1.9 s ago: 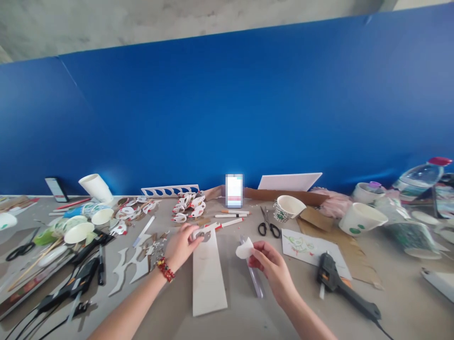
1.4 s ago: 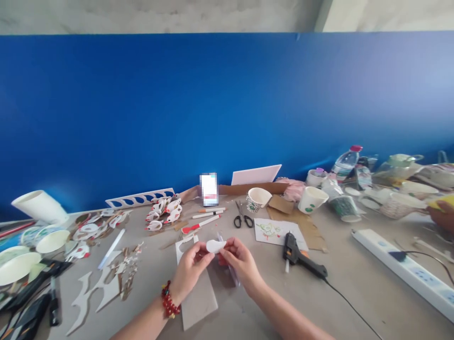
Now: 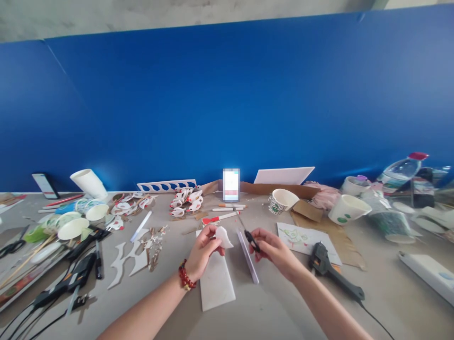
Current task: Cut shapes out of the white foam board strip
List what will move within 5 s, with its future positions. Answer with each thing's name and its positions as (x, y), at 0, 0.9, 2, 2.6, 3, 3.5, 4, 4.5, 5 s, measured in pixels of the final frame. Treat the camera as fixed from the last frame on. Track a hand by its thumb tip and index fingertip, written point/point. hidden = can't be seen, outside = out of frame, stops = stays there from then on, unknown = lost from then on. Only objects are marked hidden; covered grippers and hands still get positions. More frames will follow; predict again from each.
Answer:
small white foam cutout: (223, 237) (225, 247) (225, 253) (224, 253) (223, 255) (223, 253) (222, 252) (222, 252) (217, 244)
black-handled scissors: (248, 235) (243, 259) (246, 259) stops
left hand: (222, 238)/(221, 234) (224, 248)/(221, 240) (221, 254)/(222, 246) (221, 254)/(222, 244) (219, 257)/(222, 248) (220, 255)/(224, 252) (220, 254)/(225, 253) (220, 253)/(224, 253) (219, 244)/(221, 248)
right hand: (255, 240)/(252, 241) (244, 278)/(255, 273) (248, 278)/(258, 273) (245, 274)/(260, 272) (247, 278)/(260, 273) stops

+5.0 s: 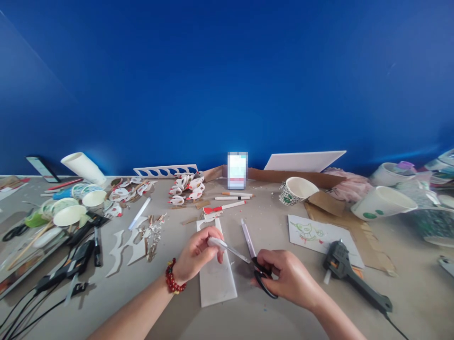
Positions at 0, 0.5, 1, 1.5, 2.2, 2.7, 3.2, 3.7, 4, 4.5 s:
left hand: (220, 246)/(222, 249) (221, 249)/(224, 248) (221, 250)/(224, 248) (222, 251)/(225, 253) (221, 253)/(224, 248) (221, 252)/(223, 254) (222, 253)/(224, 255) (222, 255)/(225, 256) stops

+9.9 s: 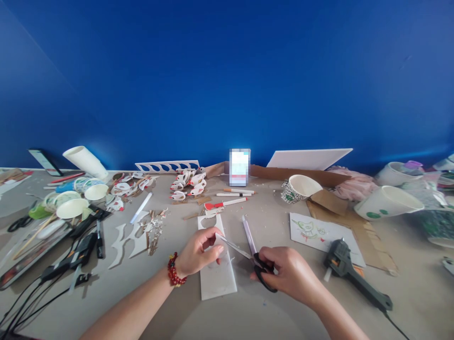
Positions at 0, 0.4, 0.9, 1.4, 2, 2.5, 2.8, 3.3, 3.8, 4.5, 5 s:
small white foam cutout: (221, 245) (221, 244) (222, 244) (222, 246) (223, 245) (223, 247) (222, 243) (215, 233) (211, 232) (212, 235) (219, 237)
black-handled scissors: (254, 260) (254, 258) (254, 260) (255, 263) (255, 257) (253, 261) (254, 249) (253, 253) (254, 259) (255, 259) (253, 255)
left hand: (224, 248)/(222, 249) (224, 247)/(222, 248) (223, 247)/(224, 247) (224, 248)/(223, 253) (224, 248)/(226, 250) (226, 250)/(223, 255) (224, 247)/(222, 248) (220, 238)/(219, 239) (215, 238)/(218, 238) (214, 240)/(217, 241) (222, 241)/(221, 239)
right hand: (256, 272)/(270, 272) (255, 269)/(271, 271) (256, 275)/(269, 273) (257, 277)/(271, 275) (253, 272)/(269, 271) (254, 272)/(267, 273) (251, 263)/(269, 265) (253, 266)/(267, 267) (255, 273)/(270, 272) (255, 272)/(273, 272) (250, 269)/(266, 268)

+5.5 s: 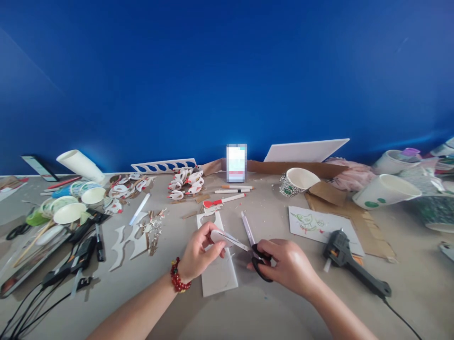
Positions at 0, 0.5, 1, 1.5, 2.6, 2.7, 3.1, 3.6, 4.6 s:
small white foam cutout: (220, 238) (220, 239) (221, 238) (221, 237) (212, 222) (213, 224) (214, 227) (215, 229) (217, 231)
left hand: (224, 241)/(219, 241) (225, 242)/(219, 243) (225, 242)/(222, 236) (220, 237)/(223, 221) (217, 230)/(218, 230) (219, 231)/(219, 232) (221, 234)/(222, 235) (221, 235)/(222, 236) (223, 238)/(222, 239)

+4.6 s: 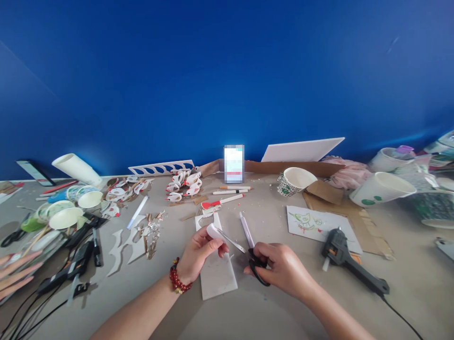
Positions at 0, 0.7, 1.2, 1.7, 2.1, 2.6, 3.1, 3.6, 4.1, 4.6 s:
right hand: (248, 267)/(264, 267) (249, 266)/(264, 266) (248, 257)/(266, 260) (247, 265)/(262, 264) (247, 268)/(262, 267) (246, 265)/(263, 266) (247, 267)/(259, 269) (245, 266)/(258, 269) (245, 262)/(261, 266) (249, 264)/(256, 266)

